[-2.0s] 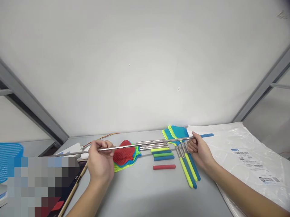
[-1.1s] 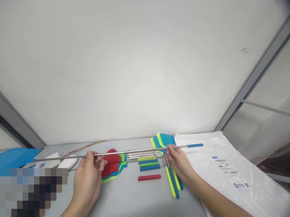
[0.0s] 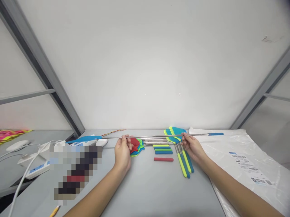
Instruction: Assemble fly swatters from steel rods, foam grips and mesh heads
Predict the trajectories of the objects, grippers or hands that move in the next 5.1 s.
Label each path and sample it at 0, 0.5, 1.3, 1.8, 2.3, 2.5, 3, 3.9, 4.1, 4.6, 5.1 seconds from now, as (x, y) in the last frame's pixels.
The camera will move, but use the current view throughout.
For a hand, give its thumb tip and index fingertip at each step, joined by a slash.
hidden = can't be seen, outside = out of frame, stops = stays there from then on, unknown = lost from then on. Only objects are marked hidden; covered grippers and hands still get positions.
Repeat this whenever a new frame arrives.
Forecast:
blue fly swatter with telescopic steel rod: (147, 137) (156, 134) (163, 138) (170, 138) (173, 135) (172, 134) (174, 135) (180, 137) (177, 140) (182, 143) (183, 144)
left hand: (126, 135)/(129, 137) (114, 131)/(118, 133) (129, 136)/(133, 139) (126, 134)/(132, 137) (122, 131)/(113, 134) (122, 128)/(119, 128) (127, 130)/(128, 131) (142, 139)/(144, 140) (145, 141)/(147, 142) (152, 146)/(154, 147) (153, 147)/(155, 146)
right hand: (184, 134)/(182, 134) (192, 131)/(190, 133) (186, 134)/(184, 136) (187, 134)/(185, 136) (193, 133)/(192, 134) (193, 133)/(193, 134) (192, 133)/(192, 135) (188, 133)/(186, 137) (184, 136)/(181, 139) (178, 141)/(175, 144) (177, 142)/(173, 146)

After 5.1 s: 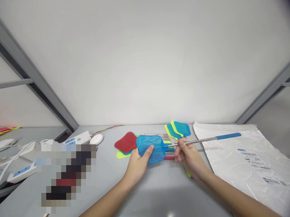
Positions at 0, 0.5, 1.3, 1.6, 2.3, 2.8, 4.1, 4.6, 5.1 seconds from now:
blue fly swatter with telescopic steel rod: (188, 143) (175, 141) (161, 135) (159, 136) (160, 135) (142, 138) (152, 152) (147, 154) (140, 151)
left hand: (153, 146)/(155, 145) (142, 138)/(144, 139) (125, 129)/(128, 129) (122, 128)/(124, 128) (124, 130)/(127, 129) (117, 129)/(129, 128) (141, 143)/(152, 150) (143, 144)/(155, 154) (139, 142)/(149, 150)
right hand: (180, 140)/(176, 144) (187, 135)/(182, 138) (196, 128)/(194, 134) (194, 129)/(195, 138) (194, 128)/(195, 136) (184, 137)/(184, 145) (179, 164)/(171, 169) (170, 184)/(160, 176) (152, 184)/(145, 174)

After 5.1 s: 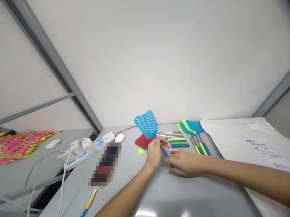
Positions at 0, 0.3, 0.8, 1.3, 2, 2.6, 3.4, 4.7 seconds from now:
blue fly swatter with telescopic steel rod: (159, 143) (150, 142) (137, 133) (140, 123) (138, 123) (141, 124) (147, 127) (161, 132)
left hand: (159, 136)/(167, 143) (147, 131)/(156, 137) (133, 125)/(138, 126) (133, 119)/(138, 118) (133, 120)/(137, 121) (140, 120)/(145, 122) (146, 122)/(151, 125) (162, 127)/(169, 130)
right hand: (173, 171)/(165, 163) (160, 172)/(160, 164) (152, 149)/(154, 148) (152, 140)/(155, 139) (150, 141)/(152, 141) (151, 146)/(152, 145) (155, 149)/(156, 149) (162, 153)/(163, 157)

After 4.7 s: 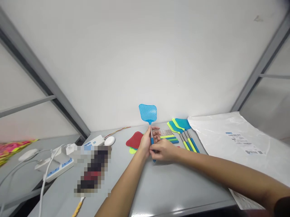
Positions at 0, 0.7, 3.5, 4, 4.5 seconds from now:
blue fly swatter with telescopic steel rod: (151, 131) (153, 131) (184, 130) stops
red mesh swatter head: (135, 140) (135, 140) (137, 138) (136, 135) (138, 131)
left hand: (151, 125)/(158, 128) (148, 126)/(156, 130) (146, 141)/(140, 134) (146, 141)/(138, 128) (150, 140)/(141, 125)

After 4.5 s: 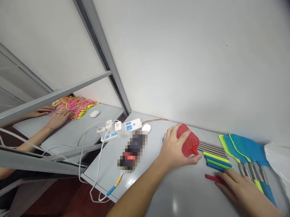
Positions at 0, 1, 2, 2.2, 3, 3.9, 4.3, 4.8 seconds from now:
red mesh swatter head: (188, 142) (190, 163) (180, 160) (179, 154) stops
red foam grip: (217, 180) (232, 166) (212, 137) (234, 146) hidden (235, 178) stops
steel rod: hidden hidden (201, 131) (221, 135) (234, 153) (203, 139) stops
left hand: (200, 159)/(192, 131) (199, 177)/(194, 153) (195, 170)/(184, 152) (192, 163)/(182, 147) (228, 156)/(229, 167) (213, 143)/(217, 150) (218, 145)/(219, 152) (216, 144)/(218, 151)
right hand: (217, 183)/(217, 177) (222, 162)/(225, 165) (207, 137)/(208, 134) (223, 144)/(225, 140) unknown

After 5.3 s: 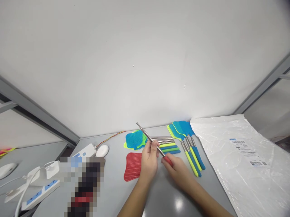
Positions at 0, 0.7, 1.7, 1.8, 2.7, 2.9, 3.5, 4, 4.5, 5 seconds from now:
red foam grip: (170, 163) (170, 162) (173, 160) (175, 160) (169, 164) (170, 164) (168, 162) (165, 162) (156, 161) (160, 166)
steel rod: (151, 140) (151, 140) (161, 144) (163, 145) (156, 151) (158, 151) (161, 151) (158, 150) (140, 149) (145, 151)
left hand: (155, 142)/(160, 146) (155, 142)/(160, 147) (167, 149)/(171, 150) (170, 150)/(174, 150) (147, 140)/(153, 144) (150, 140)/(156, 145) (154, 141)/(160, 147) (154, 141)/(160, 147) (128, 141)/(136, 142) (144, 153)/(151, 151)
right hand: (164, 160)/(169, 167) (164, 160)/(168, 167) (166, 157)/(164, 160) (168, 156)/(164, 156) (162, 161)/(168, 168) (163, 161)/(167, 169) (162, 161)/(165, 168) (159, 161)/(155, 161) (160, 164)/(162, 172) (166, 170)/(165, 176)

